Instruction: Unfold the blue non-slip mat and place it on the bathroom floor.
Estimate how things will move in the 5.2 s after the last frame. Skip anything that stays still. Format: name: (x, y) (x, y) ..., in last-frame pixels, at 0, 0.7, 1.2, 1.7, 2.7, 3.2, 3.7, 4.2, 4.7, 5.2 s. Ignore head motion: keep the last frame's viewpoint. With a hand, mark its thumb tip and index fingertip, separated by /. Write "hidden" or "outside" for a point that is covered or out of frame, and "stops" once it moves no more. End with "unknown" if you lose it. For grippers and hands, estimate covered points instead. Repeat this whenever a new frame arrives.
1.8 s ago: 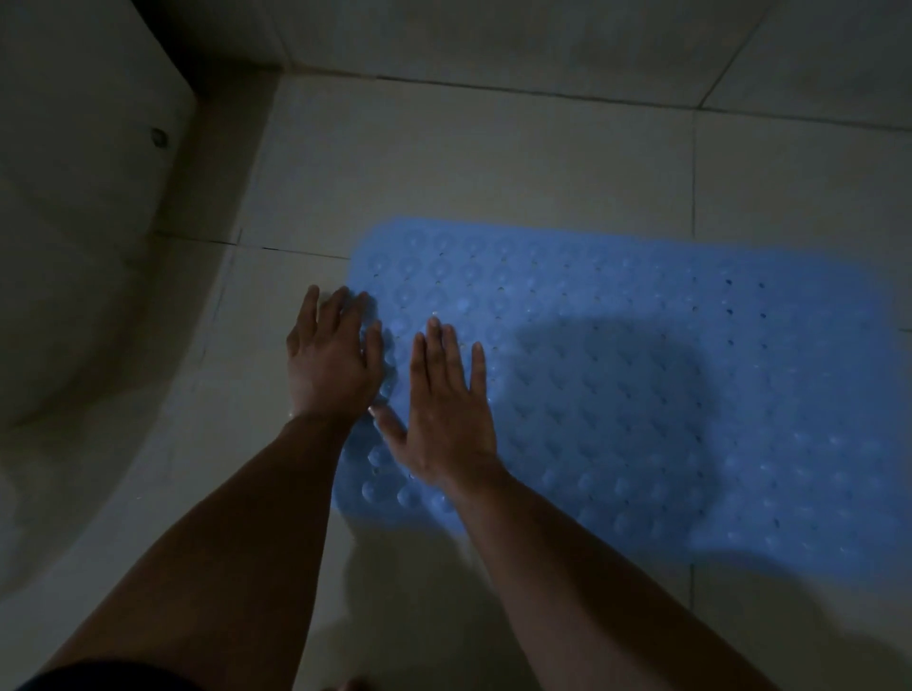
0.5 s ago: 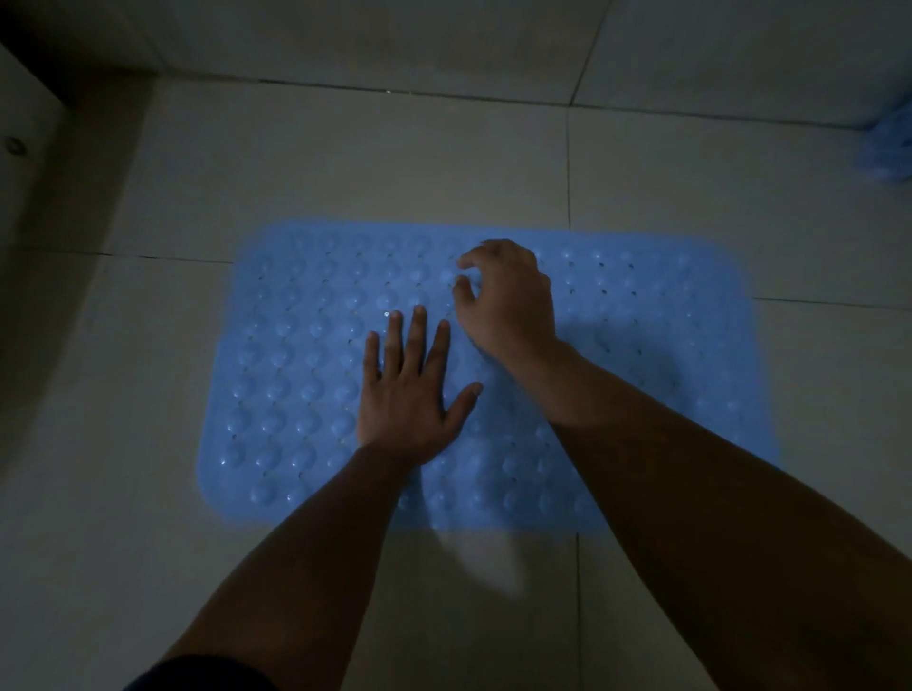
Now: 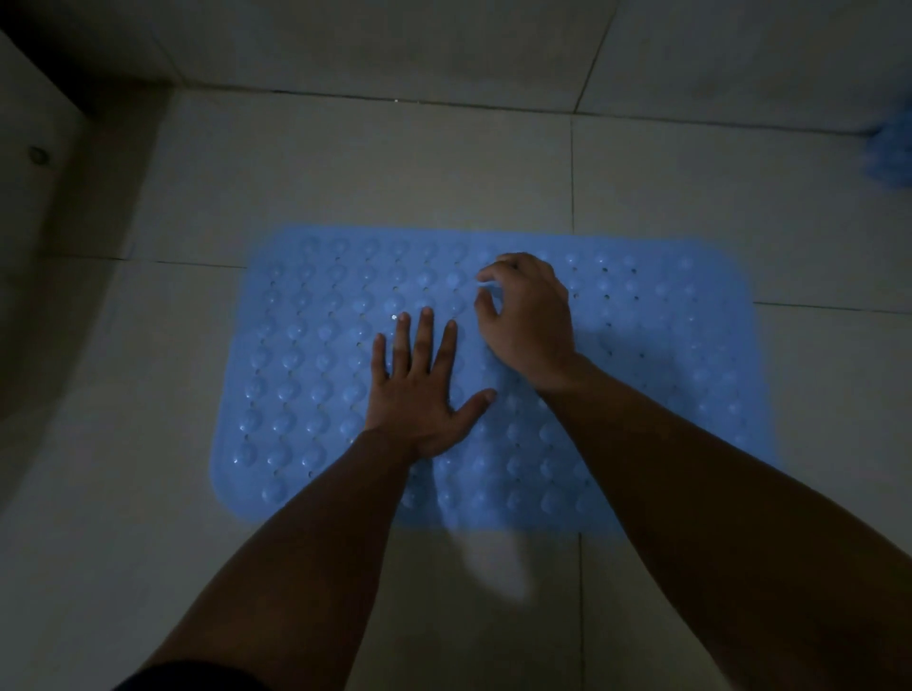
left hand: (488, 388)/(450, 322) (441, 345)/(428, 317) (442, 335)/(426, 304) (502, 361)/(489, 324) (609, 389)/(579, 333) (570, 368)/(564, 338) (561, 359)/(550, 324) (707, 396)/(696, 348) (752, 438)/(712, 357) (705, 378)/(700, 348)
right hand: (486, 292)/(485, 282) (450, 389)/(480, 341) (436, 391)/(478, 335) (577, 318)/(577, 275) (629, 321)/(627, 304) (582, 401)/(610, 352) (586, 396)/(606, 354) (763, 313)/(750, 317) (766, 318)/(763, 334) (741, 376)/(741, 365)

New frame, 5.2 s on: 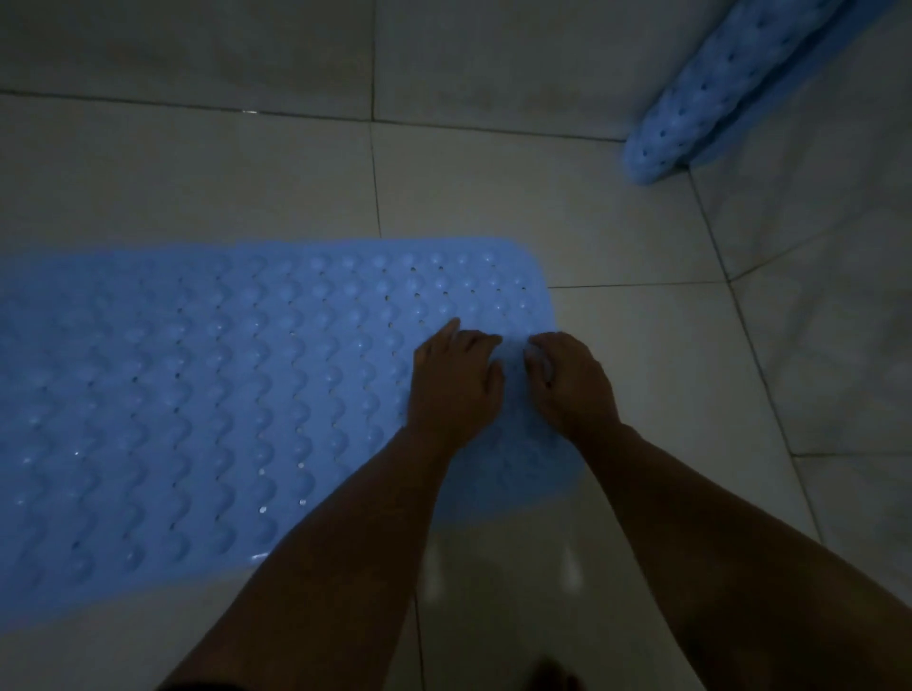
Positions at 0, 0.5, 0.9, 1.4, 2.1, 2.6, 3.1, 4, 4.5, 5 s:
left hand: (496, 364)/(492, 336) (480, 367)/(477, 346) (453, 375)/(449, 352) (524, 446)/(506, 394) (497, 416)/(494, 396) (355, 404)/(360, 388) (334, 407)/(337, 382) (403, 465)/(376, 398) (413, 474)/(382, 400) (239, 432)/(239, 394)
right hand: (529, 356)/(535, 347) (494, 401)/(530, 354) (487, 397)/(522, 350) (518, 329)/(524, 328) (497, 343)/(499, 344) (361, 460)/(392, 387) (353, 458)/(386, 388) (390, 351)/(394, 341) (395, 354)/(396, 344) (283, 432)/(292, 406)

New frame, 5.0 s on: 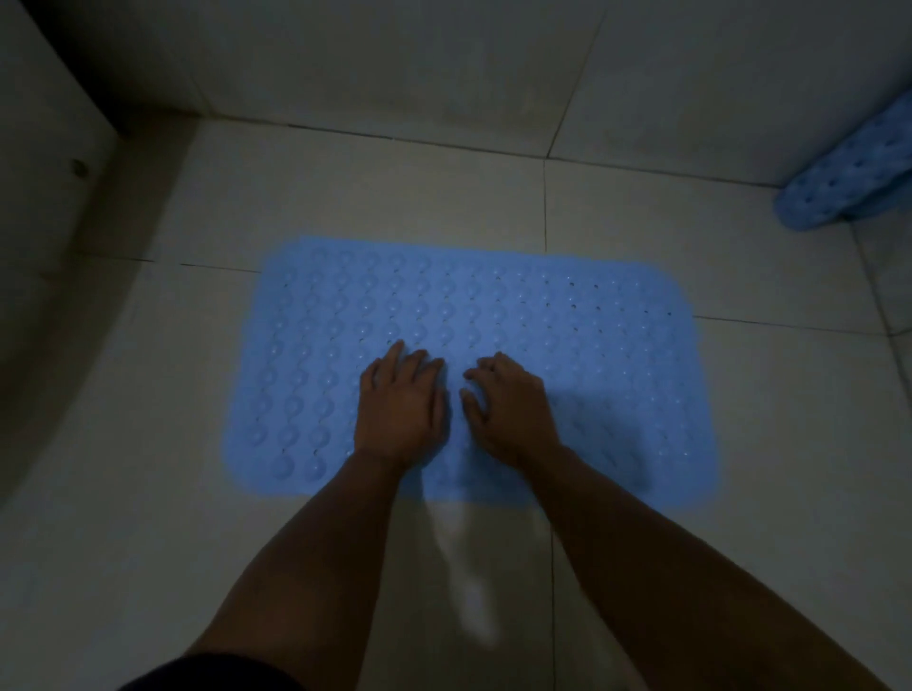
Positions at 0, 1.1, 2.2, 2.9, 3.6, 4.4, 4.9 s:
left hand: (441, 389)/(435, 362) (375, 388)/(366, 363) (458, 432)/(431, 370) (293, 388)/(288, 358) (274, 382)/(266, 360) (336, 405)/(297, 355) (354, 422)/(301, 361)
right hand: (467, 397)/(472, 378) (415, 417)/(425, 381) (463, 329)/(460, 316) (297, 450)/(332, 383) (301, 433)/(329, 382) (348, 332)/(348, 328) (352, 331)/(353, 334)

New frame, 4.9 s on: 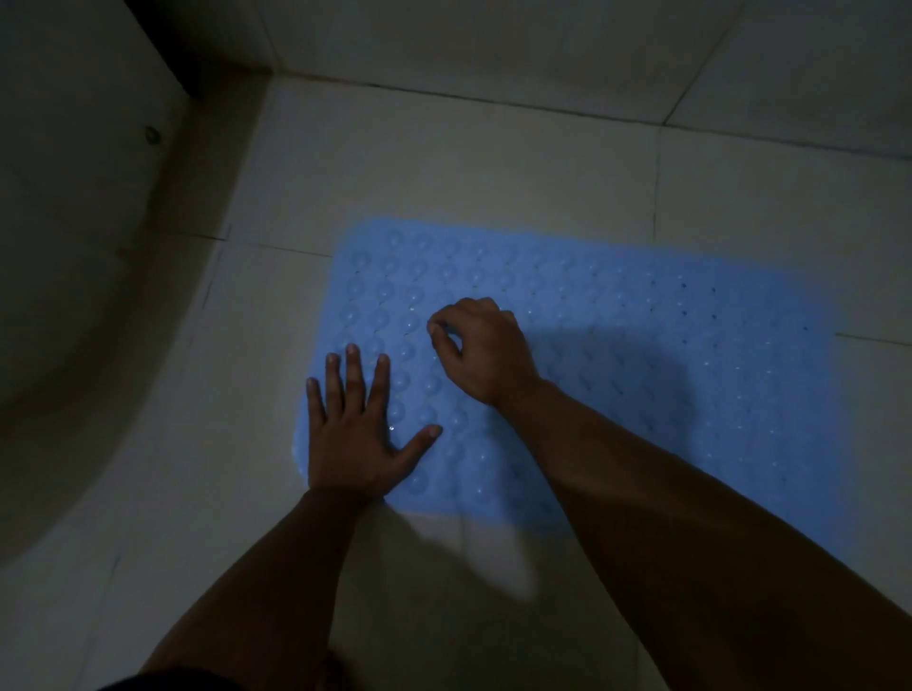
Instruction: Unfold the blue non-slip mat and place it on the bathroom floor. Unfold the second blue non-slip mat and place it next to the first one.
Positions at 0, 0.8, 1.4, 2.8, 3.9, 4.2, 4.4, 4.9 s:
left hand: (432, 428)/(379, 356) (823, 229)/(818, 165) outside outside (517, 619)/(489, 538) (483, 640)/(451, 554) (496, 652)/(464, 560) (501, 651)/(475, 563)
right hand: (438, 330)/(437, 332) outside outside (763, 70)/(790, 16) (585, 604)/(652, 512) (586, 642)/(659, 567) outside/(683, 634) (608, 645)/(698, 602)

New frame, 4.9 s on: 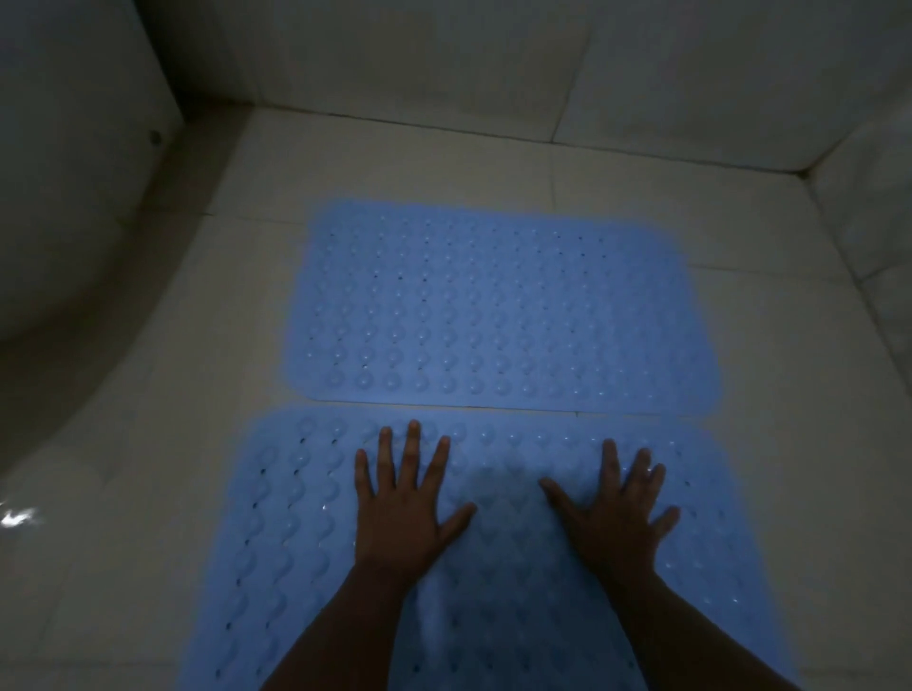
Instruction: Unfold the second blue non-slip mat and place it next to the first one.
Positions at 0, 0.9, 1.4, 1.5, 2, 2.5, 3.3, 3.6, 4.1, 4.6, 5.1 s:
left hand: (468, 505)/(439, 445) (362, 456)/(334, 405) (363, 462)/(319, 403) (362, 461)/(322, 403) (303, 447)/(302, 408) (295, 446)/(292, 415) (438, 462)/(422, 413) (457, 473)/(428, 419) (452, 466)/(429, 419) (429, 442)/(422, 398) (410, 431)/(405, 400)
right hand: (552, 481)/(614, 444) (436, 450)/(451, 419) (379, 424)/(376, 417) (379, 418)/(379, 411) (328, 477)/(361, 422) (317, 479)/(358, 417) (444, 397)/(447, 403) (459, 398)/(461, 404) (461, 407)/(463, 411) (445, 462)/(458, 416) (429, 471)/(459, 422)

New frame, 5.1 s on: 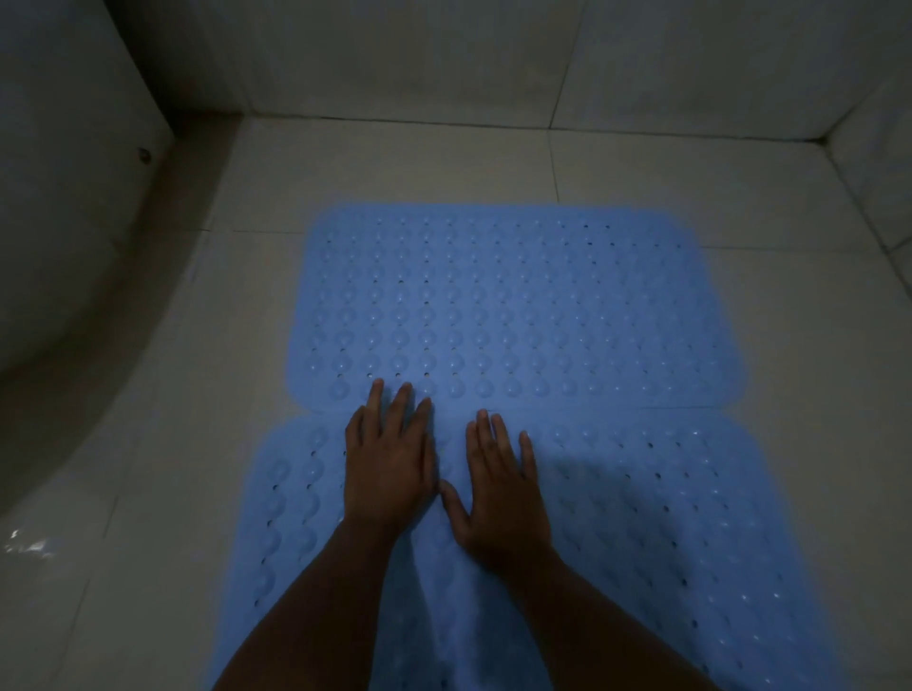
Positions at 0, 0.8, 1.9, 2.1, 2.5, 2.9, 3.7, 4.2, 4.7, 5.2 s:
left hand: (425, 440)/(418, 407) (510, 466)/(502, 423) (540, 437)/(526, 393) (535, 453)/(526, 415) (536, 442)/(523, 410) (558, 465)/(549, 431) (681, 496)/(639, 435) (648, 473)/(641, 427) (633, 480)/(626, 446) (667, 472)/(660, 432)
right hand: (447, 481)/(475, 427) (555, 407)/(558, 396) (562, 474)/(575, 426) (561, 480)/(580, 429) (558, 480)/(579, 431) (607, 418)/(605, 395) (704, 409)/(696, 409) (652, 481)/(676, 428) (649, 477)/(676, 430) (691, 476)/(708, 433)

